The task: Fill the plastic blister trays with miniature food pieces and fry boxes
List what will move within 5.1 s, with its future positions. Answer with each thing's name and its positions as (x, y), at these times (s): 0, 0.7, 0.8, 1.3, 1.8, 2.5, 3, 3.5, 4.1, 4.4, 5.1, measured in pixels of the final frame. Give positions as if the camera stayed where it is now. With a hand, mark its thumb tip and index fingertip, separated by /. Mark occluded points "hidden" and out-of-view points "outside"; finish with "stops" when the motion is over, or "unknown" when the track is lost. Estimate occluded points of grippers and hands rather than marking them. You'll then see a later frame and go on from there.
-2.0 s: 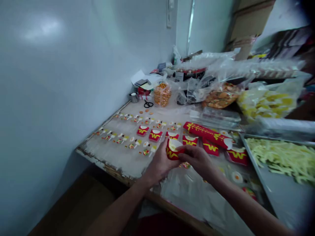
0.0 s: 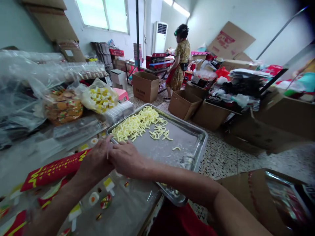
red fry box: (112, 148) (151, 144) (154, 146) (160, 153) (154, 148) (146, 139) (152, 148) (156, 143) (154, 149) (154, 147) (152, 142)
pinch of miniature yellow fries: hidden (165, 133) (166, 134) (173, 135) (162, 137) (144, 142) hidden hidden hidden hidden hidden
left hand: (115, 158)/(112, 136) (156, 154)/(149, 137) (158, 155)/(152, 139) (164, 163)/(158, 146) (168, 150)/(166, 143) (152, 146)/(145, 131) (155, 156)/(148, 139) (158, 151)/(151, 136) (156, 156)/(153, 142) (159, 155)/(158, 144) (158, 149)/(151, 131)
right hand: (112, 159)/(113, 161) (167, 137)/(167, 133) (169, 136)/(170, 135) (178, 138)/(177, 137) (168, 148)/(167, 152) (156, 138)/(154, 137) (156, 140)/(155, 139) (169, 136)/(168, 137) (165, 144)/(165, 145) (160, 151)/(158, 154) (163, 129)/(158, 128)

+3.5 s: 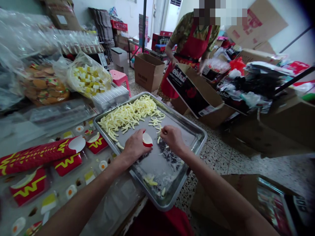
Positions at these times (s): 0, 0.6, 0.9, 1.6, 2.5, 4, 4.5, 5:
red fry box: (147, 140) (145, 146) (144, 143) (143, 137) (96, 185) hidden hidden hidden
red fry box: hidden hidden hidden hidden hidden (67, 150) (75, 153) (86, 156)
long stack of nested red fry boxes: (39, 154) (39, 154) (39, 154) (39, 154) (39, 154) (39, 154) (29, 163) (18, 174)
left hand: (149, 147)/(144, 130) (146, 153)/(145, 136) (150, 152)/(151, 139) (149, 146)/(144, 125) (115, 176)/(90, 153) unknown
right hand: (164, 132)/(163, 133) (159, 140)/(158, 141) (151, 147)/(148, 151) (159, 123)/(154, 122) (99, 177)/(97, 183) (65, 150)/(75, 154) unknown

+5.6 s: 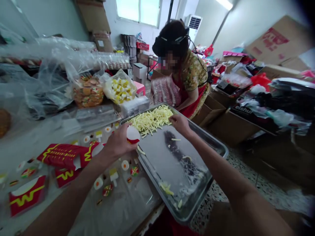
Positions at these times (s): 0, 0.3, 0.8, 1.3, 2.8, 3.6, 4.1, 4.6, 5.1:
red fry box: (132, 135) (146, 127) (163, 131) (158, 128) (148, 161) (165, 150) (168, 147) (172, 145) (173, 141)
pinch of miniature yellow fries: hidden hidden hidden hidden (175, 153) (172, 149) (170, 146) (172, 144) hidden
left hand: (135, 142)/(132, 125) (147, 133)/(146, 122) (160, 134)/(162, 123) (160, 136)/(160, 124) (152, 170)/(148, 146) (166, 153)/(167, 142) (171, 153)/(167, 137) (176, 150)/(172, 134) (177, 147)/(172, 131)
right hand: (170, 120)/(168, 121) (163, 123)/(161, 116) (169, 132)/(165, 125) (172, 143)/(167, 137) (175, 160)/(176, 159) (169, 159)/(164, 155) (172, 151)/(170, 144) (176, 145)/(173, 147) (194, 142)/(192, 140)

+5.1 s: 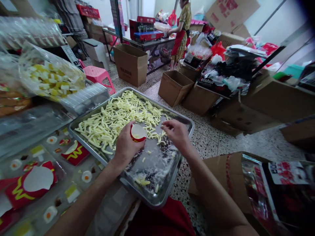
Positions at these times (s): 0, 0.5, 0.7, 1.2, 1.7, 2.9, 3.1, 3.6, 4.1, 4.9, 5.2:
red fry box: (138, 133) (141, 141) (141, 143) (146, 148) (139, 139) hidden hidden hidden hidden hidden hidden
red fry box: hidden hidden hidden hidden hidden hidden hidden hidden hidden (25, 194) (67, 180)
long stack of nested red fry boxes: (15, 190) (15, 190) (15, 190) (15, 190) (15, 190) (15, 190) (15, 190) (15, 190) (15, 190) outside outside
left hand: (144, 138)/(135, 122) (144, 149)/(139, 130) (144, 152)/(139, 132) (148, 151)/(147, 135) (145, 147)/(138, 128) unknown
right hand: (160, 127)/(159, 125) (164, 130)/(164, 129) (162, 129)/(162, 130) (147, 149)/(142, 145) (167, 121)/(167, 123) unknown

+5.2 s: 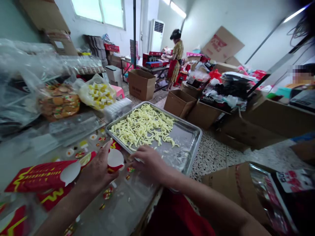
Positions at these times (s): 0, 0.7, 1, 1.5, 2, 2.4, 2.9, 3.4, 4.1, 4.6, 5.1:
red fry box: (115, 161) (152, 148) (162, 150) (169, 157) (164, 148) (156, 149) (155, 145) (159, 149) (174, 147) (166, 145) (142, 144)
pinch of miniature yellow fries: hidden (168, 138) (170, 140) (168, 144) (166, 149) (159, 150) (157, 146) hidden hidden hidden hidden
left hand: (115, 165)/(110, 141) (155, 152)/(151, 134) (162, 157)/(160, 139) (172, 163)/(174, 146) (164, 155)/(165, 135) (157, 156)/(158, 136) (156, 152)/(155, 133) (160, 157)/(158, 138) (173, 150)/(172, 136) (167, 151)/(162, 135) (148, 148)/(139, 133)
right hand: (135, 161)/(134, 159) (171, 142)/(168, 139) (175, 142)/(173, 142) (173, 156)/(171, 159) (173, 137)/(166, 137) (172, 143)/(172, 145) (166, 133)/(165, 132) (169, 128)/(172, 127) (175, 145)/(173, 147) (168, 137)/(169, 136) (157, 135)/(160, 135)

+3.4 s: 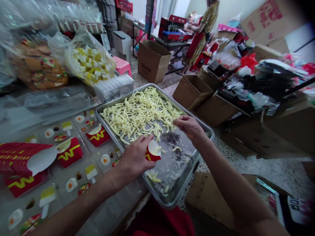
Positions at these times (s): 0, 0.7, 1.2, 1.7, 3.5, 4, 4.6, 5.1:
red fry box: (153, 151) (173, 150) (162, 146) (133, 141) hidden hidden hidden hidden
red fry box: hidden hidden hidden hidden hidden hidden (18, 170) (46, 158)
long stack of nested red fry boxes: (24, 159) (24, 159) (24, 159) (24, 159) (24, 159) (24, 159) outside outside
left hand: (152, 161)/(154, 136) (170, 153)/(173, 136) (162, 154)/(160, 133) (139, 148)/(131, 127) unknown
right hand: (171, 125)/(176, 125) (175, 148)/(171, 150) (167, 139)/(170, 137) (155, 129)/(158, 129) unknown

